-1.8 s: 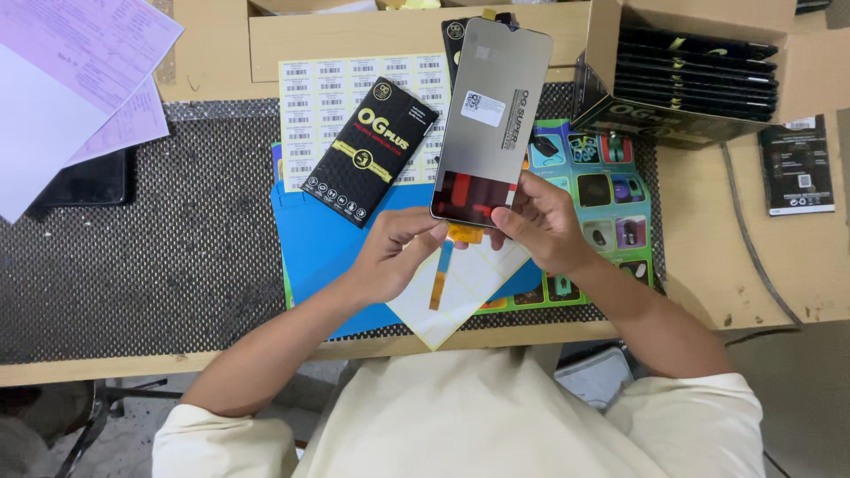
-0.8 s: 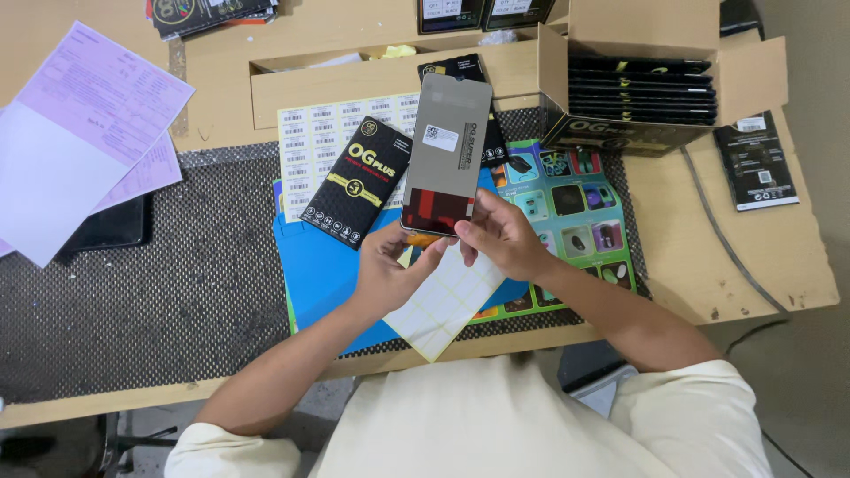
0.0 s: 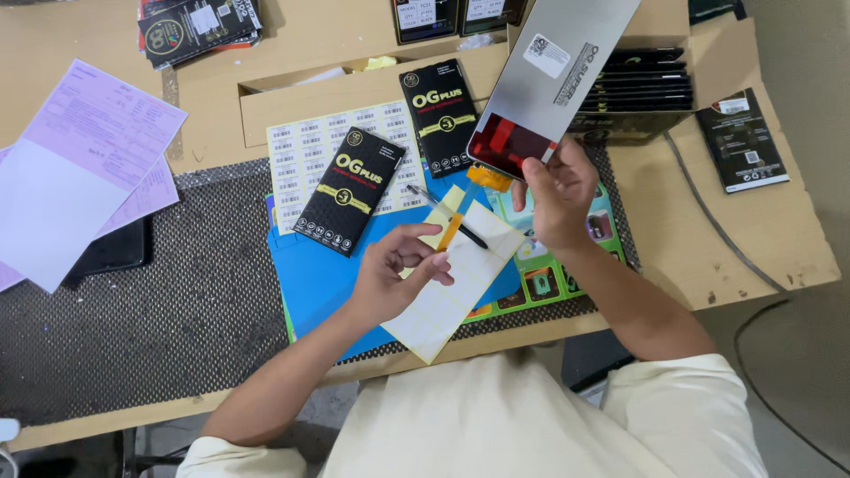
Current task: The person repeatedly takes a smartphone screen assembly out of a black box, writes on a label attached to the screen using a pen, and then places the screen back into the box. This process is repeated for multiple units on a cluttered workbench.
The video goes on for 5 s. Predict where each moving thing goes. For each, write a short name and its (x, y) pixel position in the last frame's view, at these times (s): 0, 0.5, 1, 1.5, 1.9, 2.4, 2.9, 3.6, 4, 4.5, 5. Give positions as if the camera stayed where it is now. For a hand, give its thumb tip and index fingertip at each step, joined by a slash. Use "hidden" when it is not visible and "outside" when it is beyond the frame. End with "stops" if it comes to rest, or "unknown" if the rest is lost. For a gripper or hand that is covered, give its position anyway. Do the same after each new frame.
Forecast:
smartphone screen assembly: (547, 77) (531, 92) (489, 113) (413, 170) (402, 217) (407, 235) (383, 197) (427, 181) (402, 158) (400, 150) (398, 157)
left hand: (442, 261)/(441, 227) (454, 283)/(461, 272) (445, 279)/(445, 275) (431, 263)/(433, 264) (418, 258)/(425, 266) (395, 255)/(391, 243) (306, 197)/(325, 205) (412, 243)/(407, 214) (392, 220)/(381, 201) (386, 243)/(365, 209) (386, 244)/(364, 205)
right hand: (527, 161)/(524, 140) (527, 159)/(522, 144) (496, 180)/(492, 167) (448, 239)/(437, 233) (450, 246)/(441, 265) (446, 257)/(417, 242) (441, 237)/(437, 219) (488, 148)/(489, 139) (464, 237)/(459, 229) (530, 182)/(534, 180) (507, 251)/(519, 237)

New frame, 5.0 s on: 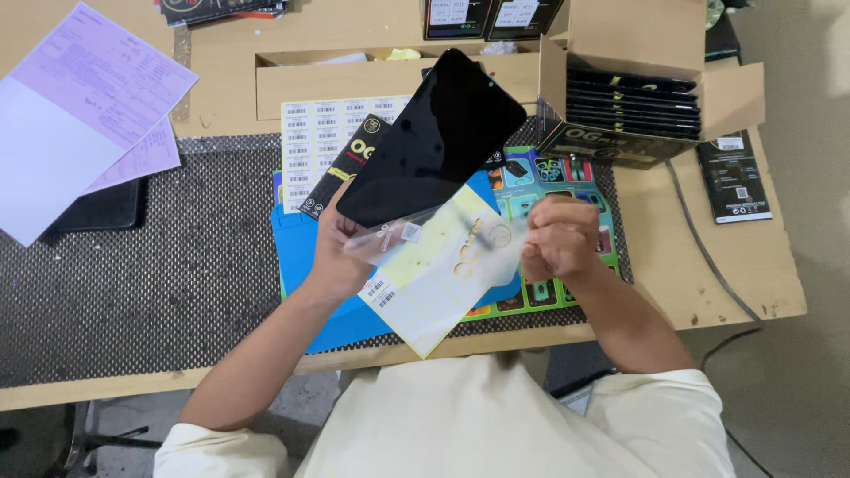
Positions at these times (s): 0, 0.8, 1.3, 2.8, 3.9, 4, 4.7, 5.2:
smartphone screen assembly: (433, 143) (407, 136) (463, 224) (454, 180) (457, 170) (458, 169) (443, 173) (471, 175)
left hand: (409, 229)/(392, 187) (400, 196)/(372, 134) (422, 224)/(445, 197) (386, 197)/(422, 205) (398, 209)/(415, 185) (397, 208)/(415, 184) (374, 190)/(403, 174) (427, 224)/(438, 193)
right hand: (522, 251)/(534, 238) (524, 180)/(523, 187) (532, 162)/(533, 172) (577, 138)/(567, 149) (479, 204)/(453, 180) (491, 195)/(465, 170) (533, 150)/(537, 105) (481, 186)/(478, 170)

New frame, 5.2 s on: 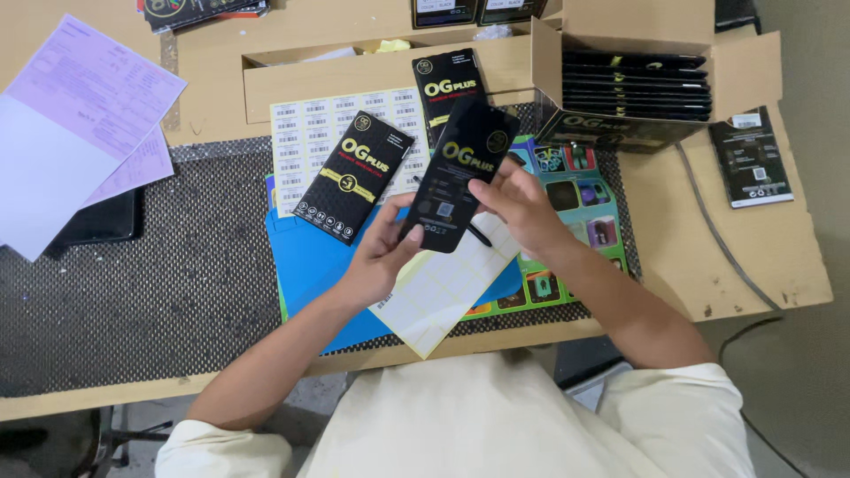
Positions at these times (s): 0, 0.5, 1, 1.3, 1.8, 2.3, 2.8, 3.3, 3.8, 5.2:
smartphone screen assembly: (461, 175) (449, 198) (444, 201) (447, 202) (444, 203) (410, 186) (378, 176) (348, 157) (351, 165) (361, 167)
left hand: (418, 228)/(427, 195) (444, 234)/(439, 214) (420, 226)/(427, 248) (416, 225)/(427, 252) (458, 272)/(419, 184) (398, 221)/(420, 181) (367, 194)/(369, 150) (345, 184)/(314, 141) (358, 198)/(346, 154) (335, 189)/(355, 161)
right hand: (473, 186)/(469, 169) (455, 208)/(456, 188) (453, 208)/(454, 193) (455, 206)/(452, 185) (444, 215)/(453, 177) (453, 258)/(451, 176) (436, 244)/(427, 210) (400, 299)/(393, 290) (389, 298)/(383, 287) (402, 305)/(404, 301)

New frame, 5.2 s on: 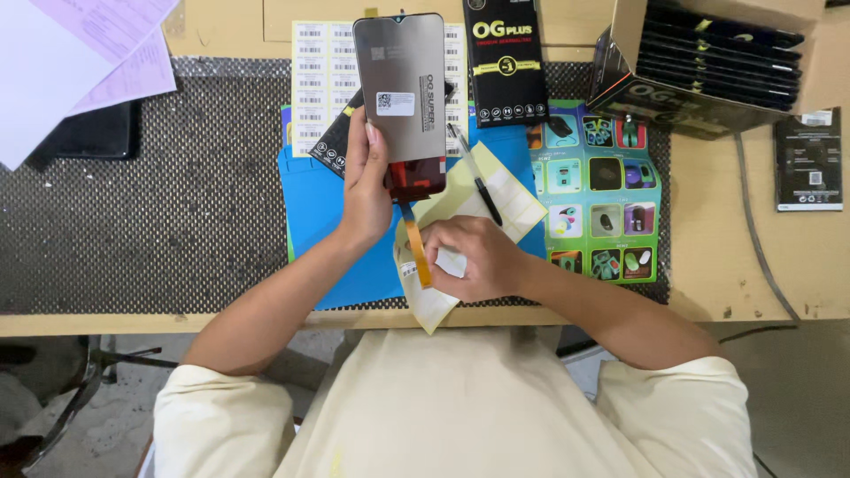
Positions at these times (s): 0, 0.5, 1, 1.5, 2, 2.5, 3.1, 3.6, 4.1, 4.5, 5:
smartphone screen assembly: (402, 106) (400, 103) (439, 133) (477, 162) (482, 167) (442, 201) (436, 179) (428, 162) (433, 166) (461, 189) (459, 186)
pen with black grip: (475, 175) (475, 175) (475, 175) (475, 175) (475, 175) (479, 170) (482, 165) (485, 156) (544, 100) (524, 173) (528, 173)
mostly empty yellow label sheet: (465, 236) (459, 235) (456, 255) stops
small white barcode sticker: (406, 255) (418, 234) (490, 131) (477, 152) (478, 152) (434, 172) (423, 149) (406, 140) (417, 143) (440, 173) (445, 173)
left hand: (371, 129)/(396, 99) (367, 122)/(393, 95) (437, 160)/(439, 131) (470, 203)/(472, 170) (478, 204)/(477, 181) (453, 164)/(452, 159) (416, 147)/(422, 107) (426, 147)/(408, 121) (396, 134)/(412, 126) (454, 181)/(450, 157) (466, 186)/(461, 169)
right hand: (425, 267)/(430, 263) (427, 249)/(424, 242) (501, 136)/(515, 122) (490, 150)/(501, 148) (494, 151)/(522, 114) (474, 173)/(466, 166) (483, 202)/(483, 167) (485, 192)/(497, 167) (513, 142)/(523, 133) (465, 175)/(477, 169) (467, 151)/(489, 170)

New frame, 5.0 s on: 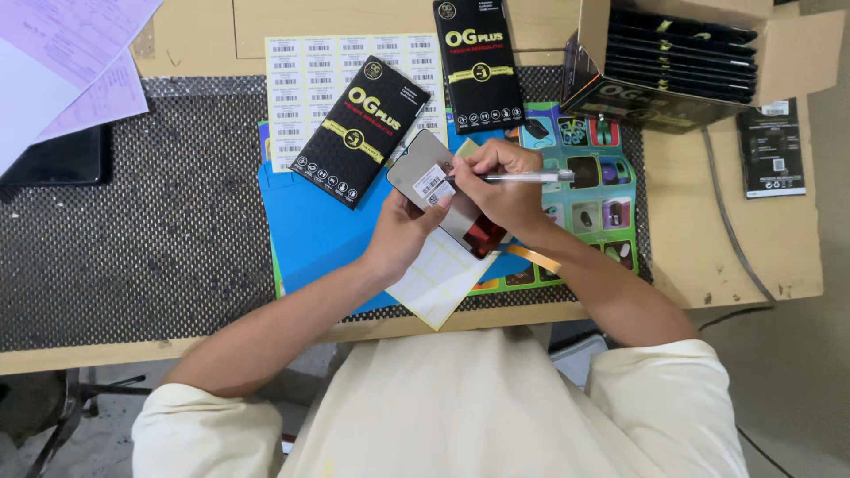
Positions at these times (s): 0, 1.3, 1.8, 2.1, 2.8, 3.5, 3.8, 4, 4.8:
smartphone screen assembly: (445, 194) (443, 195) (445, 195) (442, 195) (410, 160) (478, 154) (516, 84) (562, 64) (475, 132)
black OG Plus box: (359, 131) (359, 131) (359, 131) (359, 131) (359, 131) (364, 128) (380, 120) (414, 133) (441, 155)
pen with black grip: (511, 178) (508, 179) (509, 180) (506, 180) (482, 147) (498, 175) stops
small white barcode sticker: (430, 182) (429, 183) (430, 183) (428, 183) (395, 132) (488, 120) (551, 62) (610, 50) hidden
left hand: (452, 194)/(445, 177) (451, 195)/(445, 177) (453, 198)/(444, 178) (449, 198)/(442, 176) (407, 151)/(398, 113) (404, 143)/(373, 86) (414, 159)/(352, 68) (435, 180)/(388, 82) (452, 189)/(422, 112)
right hand: (451, 160)/(473, 178) (450, 159)/(470, 178) (453, 157)/(473, 176) (452, 158)/(472, 179) (464, 183)/(490, 167) (527, 122)/(531, 82) (573, 96)/(623, 45) (622, 99)/(681, 61) (473, 167)/(486, 114)

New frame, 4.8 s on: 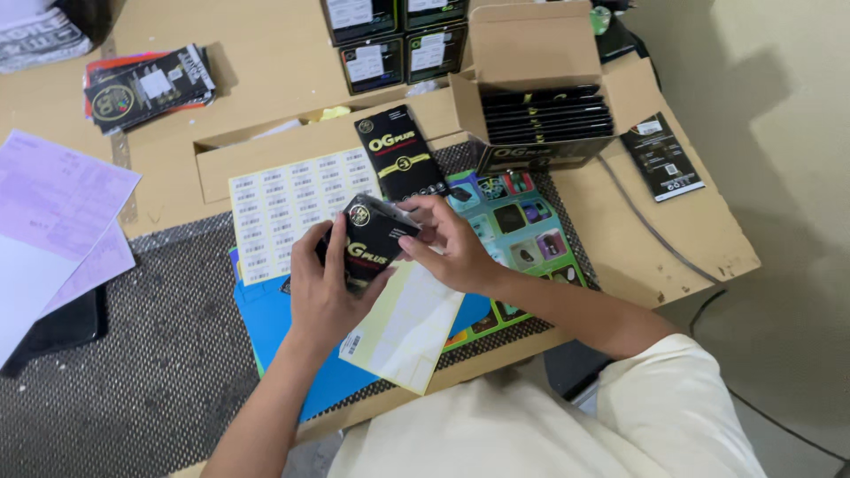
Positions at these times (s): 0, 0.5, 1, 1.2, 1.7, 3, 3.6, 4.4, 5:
black OG Plus box: (368, 242) (468, 156) (636, 71) (601, 86) (607, 94) hidden hidden hidden hidden
black OG Plus box: (400, 157) (400, 157) (400, 157) (400, 157) (400, 157) (400, 157) (388, 148) (342, 245) (351, 243)
left hand: (390, 265)/(342, 214) (436, 180)/(433, 162) (583, 85)/(594, 60) (563, 92)/(569, 65) (575, 88)/(576, 82) (391, 287)/(383, 262) (398, 302)/(391, 272) (372, 266)/(281, 222) (371, 262)/(370, 218)
right hand: (402, 243)/(401, 201) (525, 176)/(530, 170) (555, 138)/(578, 127) (549, 139)/(578, 129) (579, 131)/(603, 99) (423, 227)/(418, 181) (398, 166)/(419, 141) (407, 268)/(397, 230) (412, 223)/(415, 230)

